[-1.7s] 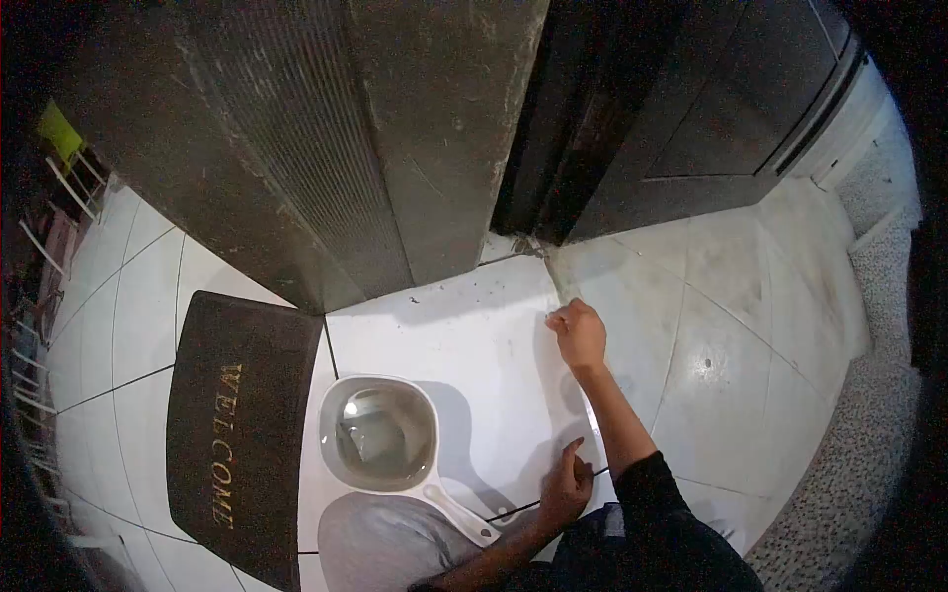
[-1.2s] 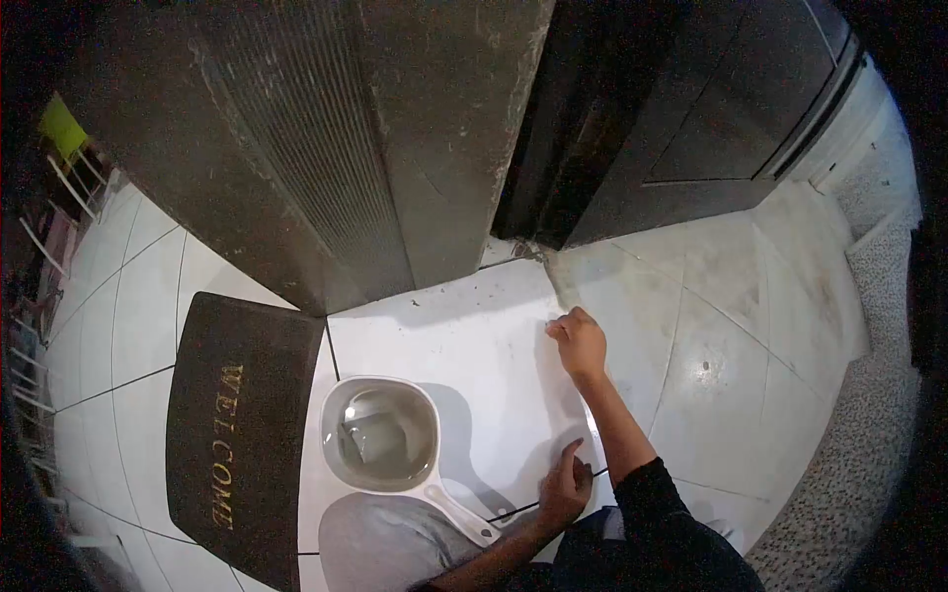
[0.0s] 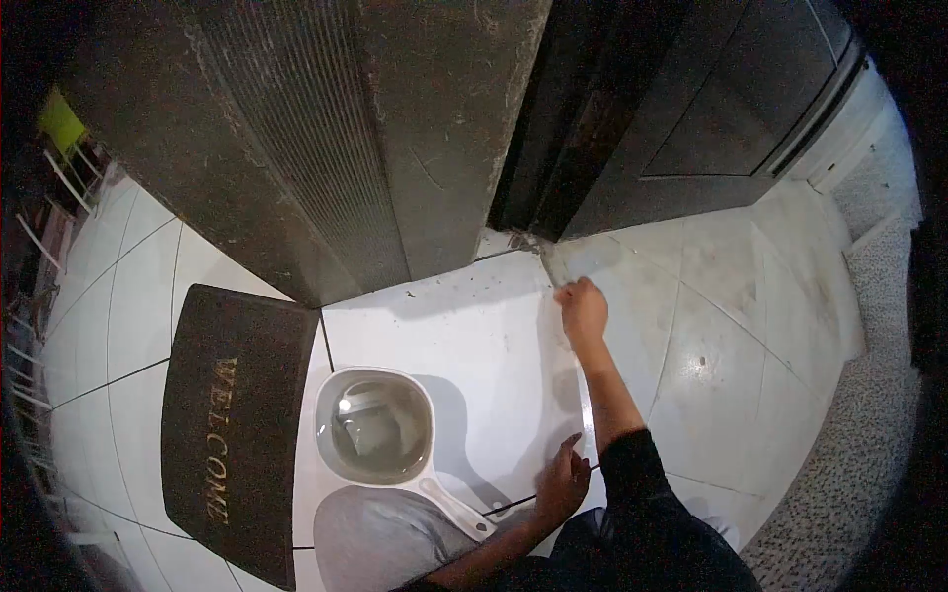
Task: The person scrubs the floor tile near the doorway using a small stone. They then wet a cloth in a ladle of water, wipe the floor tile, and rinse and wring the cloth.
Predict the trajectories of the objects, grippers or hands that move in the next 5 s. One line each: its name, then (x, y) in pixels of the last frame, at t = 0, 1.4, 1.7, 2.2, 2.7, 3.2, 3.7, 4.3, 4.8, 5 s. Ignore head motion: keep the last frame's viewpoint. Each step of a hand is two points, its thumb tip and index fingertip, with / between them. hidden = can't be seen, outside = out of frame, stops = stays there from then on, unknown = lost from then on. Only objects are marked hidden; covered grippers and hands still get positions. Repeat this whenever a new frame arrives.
small white scrubbing stone: (558, 297) (563, 328) hidden hidden hidden hidden hidden (565, 316) (562, 316) (548, 274)
right hand: (561, 296)/(567, 297) (565, 324)/(566, 327) (553, 281)/(560, 285) (562, 287)/(564, 287) (568, 296)/(569, 296) (557, 297)/(561, 298) (566, 305)/(569, 304) (567, 313)/(569, 313) (563, 314)/(564, 315) (555, 271)/(555, 272)

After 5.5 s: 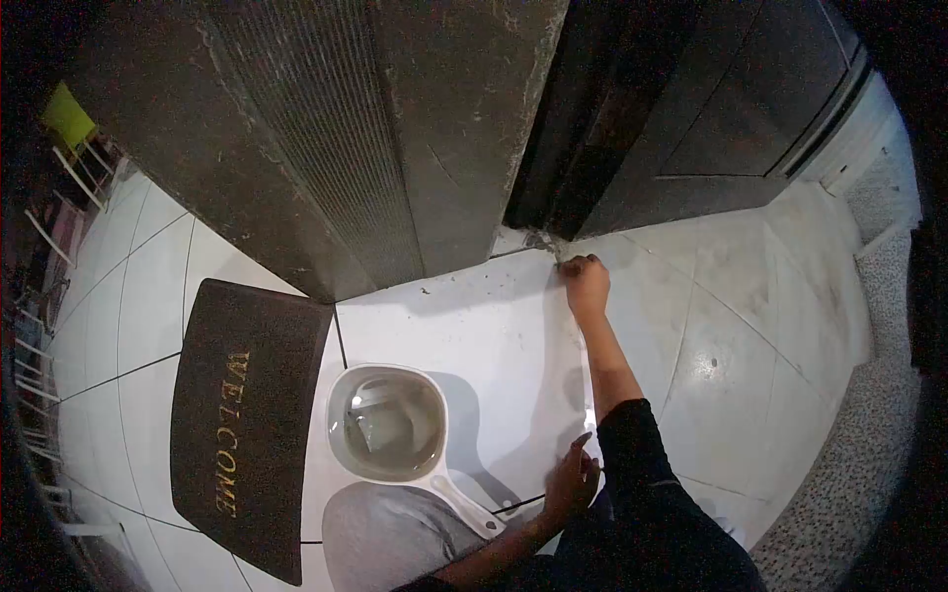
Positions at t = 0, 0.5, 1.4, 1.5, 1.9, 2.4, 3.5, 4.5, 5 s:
small white scrubbing stone: (561, 268) hidden hidden hidden hidden hidden hidden (653, 467) (542, 455)
left hand: (593, 461)/(586, 436) (593, 459)/(585, 434) (596, 461)/(589, 435) (593, 461)/(586, 435) (595, 462)/(587, 434) (595, 459)/(588, 433) (596, 463)/(588, 436) (549, 549)/(553, 526) (457, 491)/(458, 473)
right hand: (566, 267)/(571, 267) (565, 259)/(567, 264) (567, 281)/(571, 283) (563, 261)/(566, 259) (568, 283)/(570, 284) (571, 278)/(575, 282) (559, 267)/(561, 267) (661, 464)/(661, 456) (555, 454)/(549, 441)

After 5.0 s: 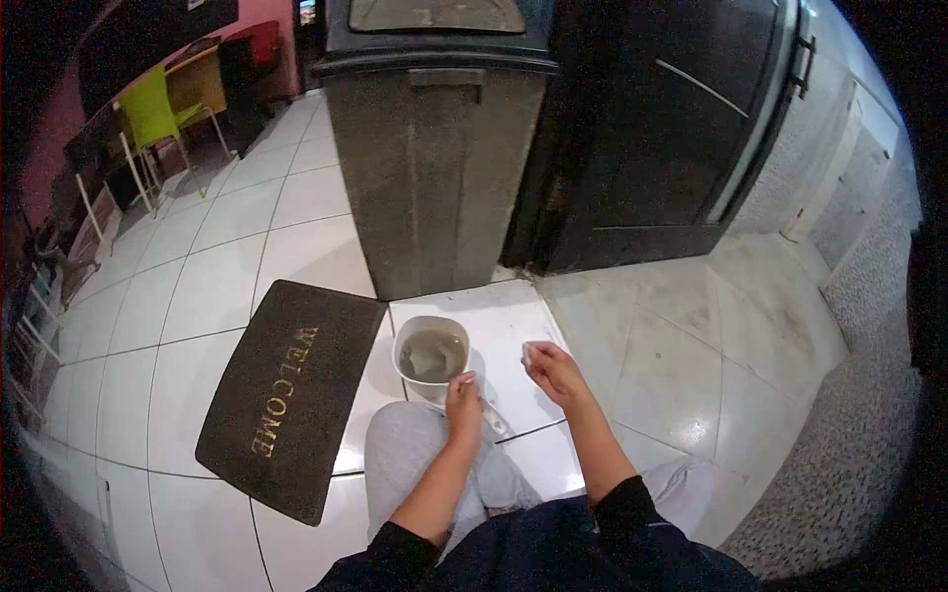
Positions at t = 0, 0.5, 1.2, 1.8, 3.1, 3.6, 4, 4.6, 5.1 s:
small white scrubbing stone: (526, 352) (528, 344) (530, 333) (578, 384) (625, 297) (712, 251) (600, 253) (616, 354) (563, 351)
left hand: (475, 383)/(476, 373) (473, 381)/(465, 375) (524, 387)/(525, 389) (584, 403)/(579, 402) (501, 352)/(508, 347) (522, 363)/(531, 361) (541, 374)/(547, 371) (573, 412)/(568, 392) (556, 405)/(547, 389)
right hand: (533, 347)/(529, 345) (438, 357)/(435, 353) (525, 337)/(530, 329) (578, 387)/(581, 383) (616, 305)/(625, 288) (703, 248)/(705, 237) (604, 252)/(601, 246) (612, 361)/(615, 351) (565, 354)/(567, 353)

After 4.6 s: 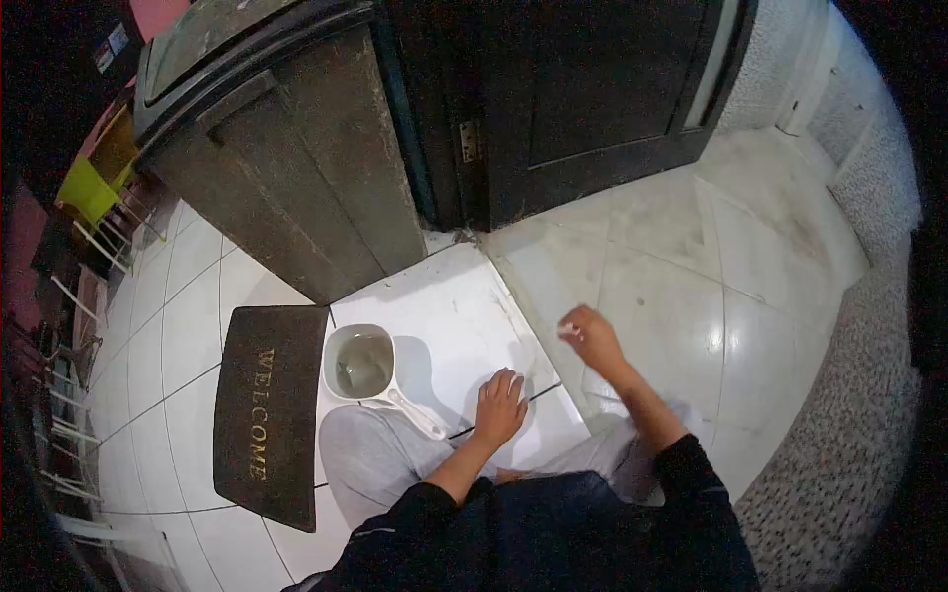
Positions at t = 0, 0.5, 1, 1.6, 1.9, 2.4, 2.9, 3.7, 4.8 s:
small white scrubbing stone: (566, 330) (514, 322) (516, 319) hidden hidden hidden hidden hidden hidden
left hand: (525, 400)/(517, 377) (509, 389)/(498, 372) (510, 391)/(498, 371) (507, 390)/(497, 371) (508, 392)/(497, 372) (506, 389)/(497, 372) (497, 387)/(496, 374) (517, 396)/(496, 373) (497, 389)/(495, 372)
right hand: (562, 339)/(564, 326) (516, 326)/(519, 324) (516, 319)/(521, 318) (505, 307)/(511, 307) (479, 247)/(482, 249) (481, 245)/(481, 246) (474, 263)/(474, 264) (447, 314)/(450, 310) (437, 262)/(443, 262)

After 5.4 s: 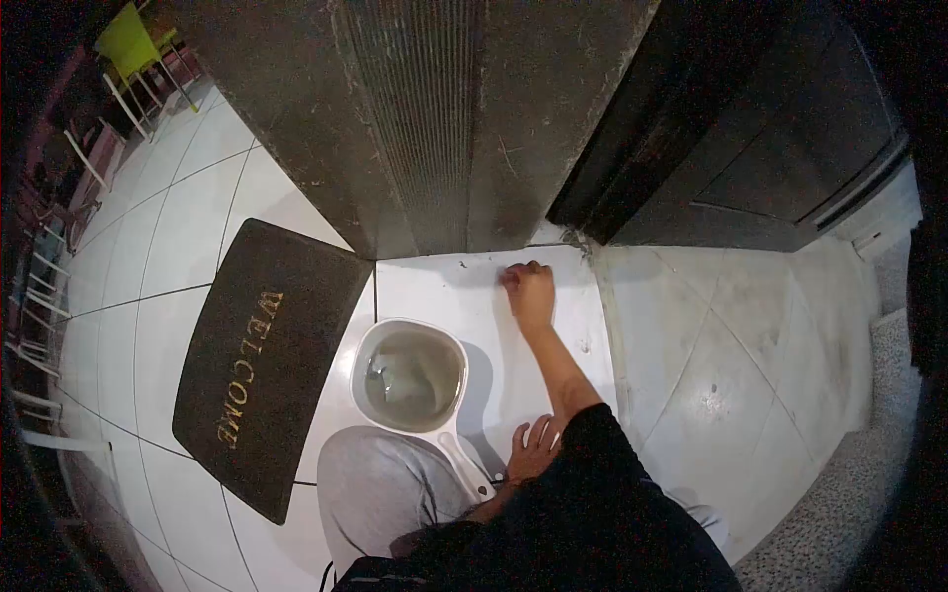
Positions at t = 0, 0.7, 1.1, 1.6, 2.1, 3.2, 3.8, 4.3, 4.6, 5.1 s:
right hand: (508, 276)/(511, 275) (512, 265)/(519, 269) (512, 280)/(511, 281) (518, 282)/(521, 285) (485, 308)/(490, 308) (545, 314)/(550, 314) (558, 313)/(563, 306) (549, 329)/(552, 329) (551, 319)/(554, 319) (549, 327)/(552, 328)

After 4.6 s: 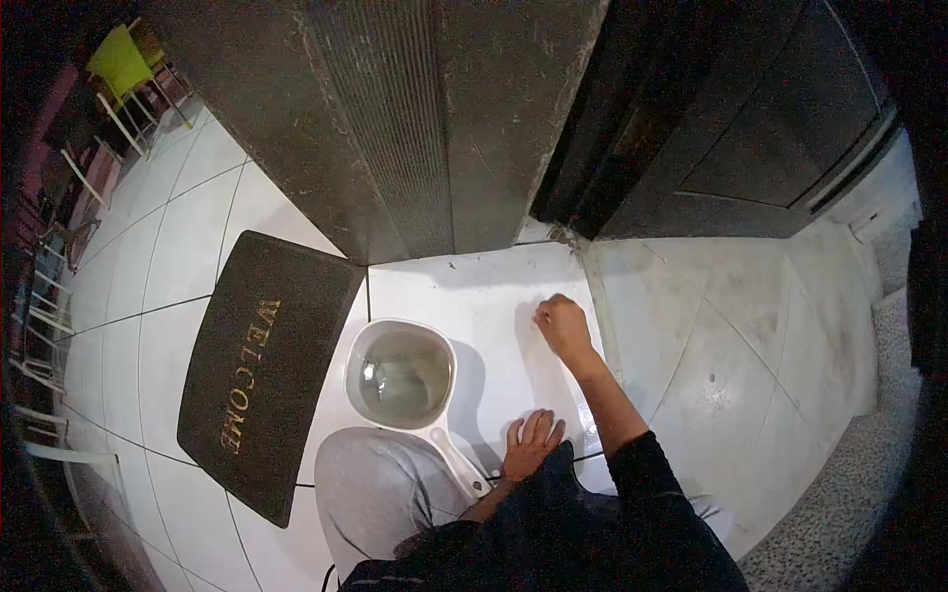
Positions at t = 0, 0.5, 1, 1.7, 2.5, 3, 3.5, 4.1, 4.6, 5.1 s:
small white scrubbing stone: (538, 315) (538, 318) hidden hidden (534, 322) (534, 334) hidden hidden hidden hidden
right hand: (541, 314)/(544, 314) (540, 323)/(542, 323) (537, 307)/(540, 307) (537, 315)/(541, 314) (536, 324)/(538, 326) (537, 337)/(538, 338) (536, 318)/(540, 321) (536, 327)/(538, 330) (545, 297)/(548, 297) (543, 309)/(544, 311)

